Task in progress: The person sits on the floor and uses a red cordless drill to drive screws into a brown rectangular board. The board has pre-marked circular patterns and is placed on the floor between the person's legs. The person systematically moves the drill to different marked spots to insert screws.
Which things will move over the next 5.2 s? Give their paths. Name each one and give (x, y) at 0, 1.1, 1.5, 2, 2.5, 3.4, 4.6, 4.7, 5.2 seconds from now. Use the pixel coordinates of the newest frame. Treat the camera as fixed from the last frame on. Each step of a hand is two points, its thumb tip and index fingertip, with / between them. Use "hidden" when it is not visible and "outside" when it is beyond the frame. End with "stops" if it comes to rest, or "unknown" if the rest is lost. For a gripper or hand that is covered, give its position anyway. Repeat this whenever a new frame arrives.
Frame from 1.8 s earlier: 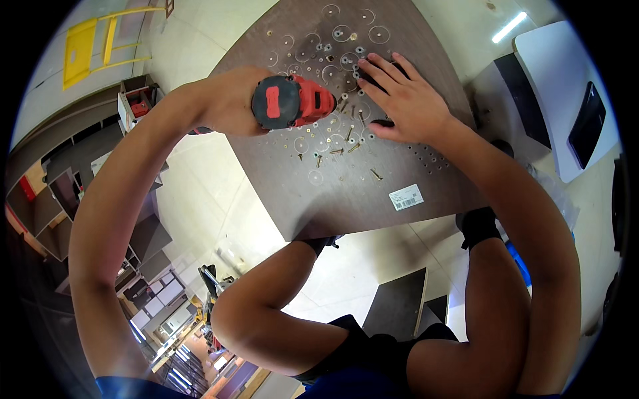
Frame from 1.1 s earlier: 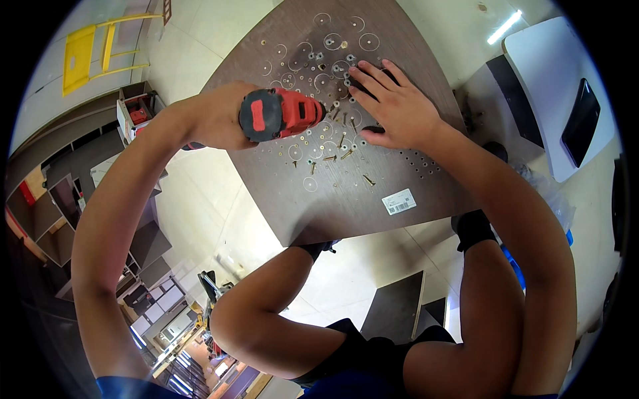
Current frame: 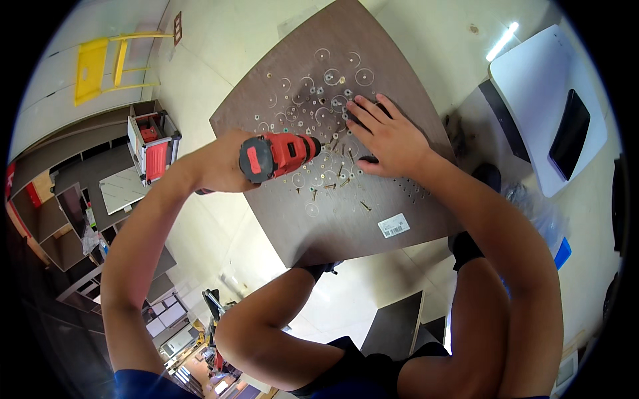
red cordless drill: (275, 157) (247, 263) (243, 283) (260, 295) (265, 298) (266, 295) (267, 289) (270, 289) (290, 287)
bunch of brass screws: (336, 177) (337, 182) (343, 180) (352, 177) (343, 182) hidden hidden hidden hidden
left hand: (256, 181)/(266, 163) (255, 280)/(262, 268) (252, 296)/(257, 285) (265, 306)/(258, 285) (278, 312)/(264, 287) (274, 316)/(263, 279) (276, 318)/(261, 270) (280, 319)/(265, 268) (296, 319)/(283, 265)
right hand: (364, 160)/(353, 121) (337, 158)/(337, 155) (362, 163)/(362, 162) (380, 183)/(369, 136) (368, 191)/(352, 148) (351, 237)/(330, 212) (363, 237)/(346, 217) (367, 230)/(351, 215) (361, 215)/(351, 208)

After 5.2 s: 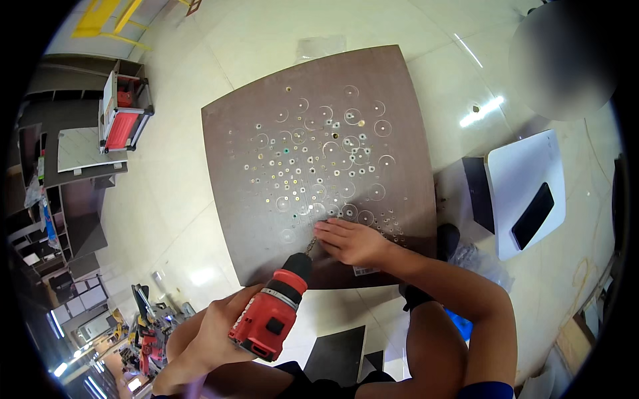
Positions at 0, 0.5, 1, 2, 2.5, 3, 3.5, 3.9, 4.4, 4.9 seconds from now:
red cordless drill: (273, 312) (292, 309) (270, 301) (269, 309) (263, 298) (268, 240) (271, 234) (275, 221) (282, 228) (284, 225)
left hand: (276, 345)/(267, 289) (283, 342)/(278, 283) (269, 326)/(266, 278) (268, 341)/(260, 285) (259, 321)/(263, 271) (273, 269)/(276, 254) (281, 260)/(281, 241) (269, 252)/(277, 229) (274, 251)/(278, 240) (272, 248)/(277, 235)
right hand: (335, 250)/(327, 241) (347, 245)/(335, 236) (346, 238)/(333, 218) (391, 296)/(360, 186) (374, 215)/(357, 114) (345, 212)/(339, 180) (344, 212)/(337, 180) (386, 188)/(392, 150) (402, 201)/(411, 166) (398, 199)/(438, 158)

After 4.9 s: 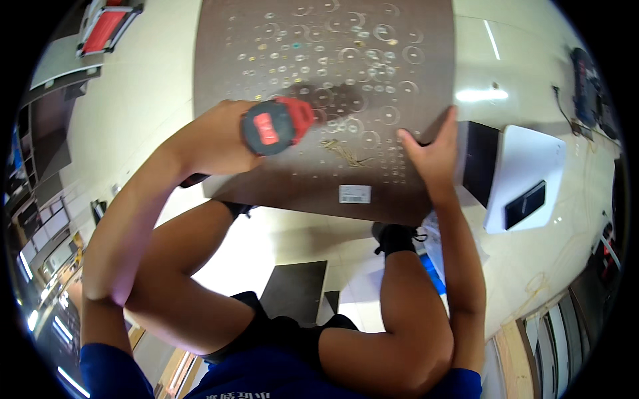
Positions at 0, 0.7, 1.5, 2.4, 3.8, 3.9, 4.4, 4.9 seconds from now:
red cordless drill: (275, 125) (274, 124) (268, 124) (264, 121) (271, 87) (273, 83) (274, 94) (279, 103)
left hand: (255, 152)/(263, 136) (252, 151)/(259, 136) (246, 149)/(264, 132) (244, 148)/(246, 135) (266, 129)/(274, 108) (272, 124)/(283, 104) (267, 135)/(276, 119) (274, 137)/(272, 129)

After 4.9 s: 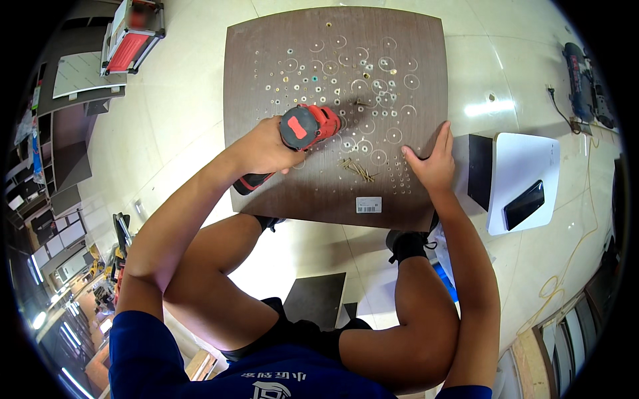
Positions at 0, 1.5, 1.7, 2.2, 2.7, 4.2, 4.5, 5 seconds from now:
red cordless drill: (306, 128) (321, 120) (313, 111) (302, 107) (310, 110) (338, 109) stops
left hand: (302, 155)/(300, 149) (309, 147)/(305, 141) (308, 142)/(309, 136) (298, 138)/(301, 130) (302, 143)/(304, 133) (304, 129)/(307, 125) (300, 130)/(304, 126) (299, 125)/(303, 121)

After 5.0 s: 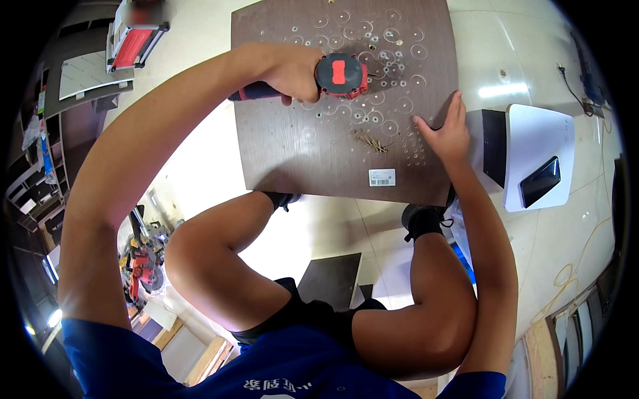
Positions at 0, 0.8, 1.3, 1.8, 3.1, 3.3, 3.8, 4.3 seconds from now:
red cordless drill: (339, 77) (329, 77) (321, 86) (327, 82) (350, 70) (342, 73) (343, 74) (347, 67)
left hand: (305, 96)/(309, 92) (297, 96)/(298, 91) (301, 112)/(317, 99) (307, 106)/(314, 96) (315, 86)/(330, 79) (309, 86)/(325, 77) (306, 89)/(320, 79) (310, 84)/(327, 74)

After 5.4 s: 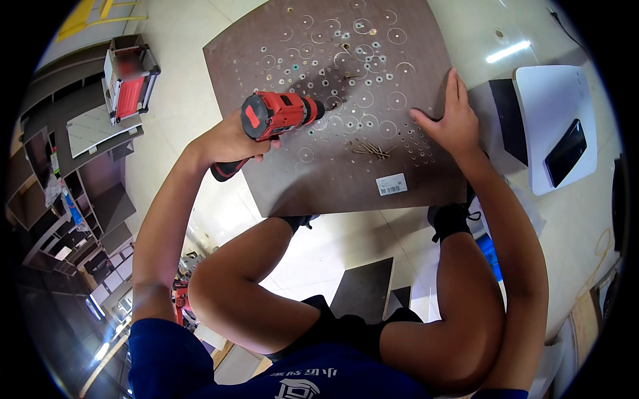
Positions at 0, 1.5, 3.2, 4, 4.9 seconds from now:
red cordless drill: (277, 115) (287, 119) (291, 119) (282, 113) (275, 121)
left hand: (270, 148)/(282, 125) (263, 141)/(281, 126) (264, 141)/(278, 128) (260, 142)/(271, 126) (255, 151)/(274, 126)

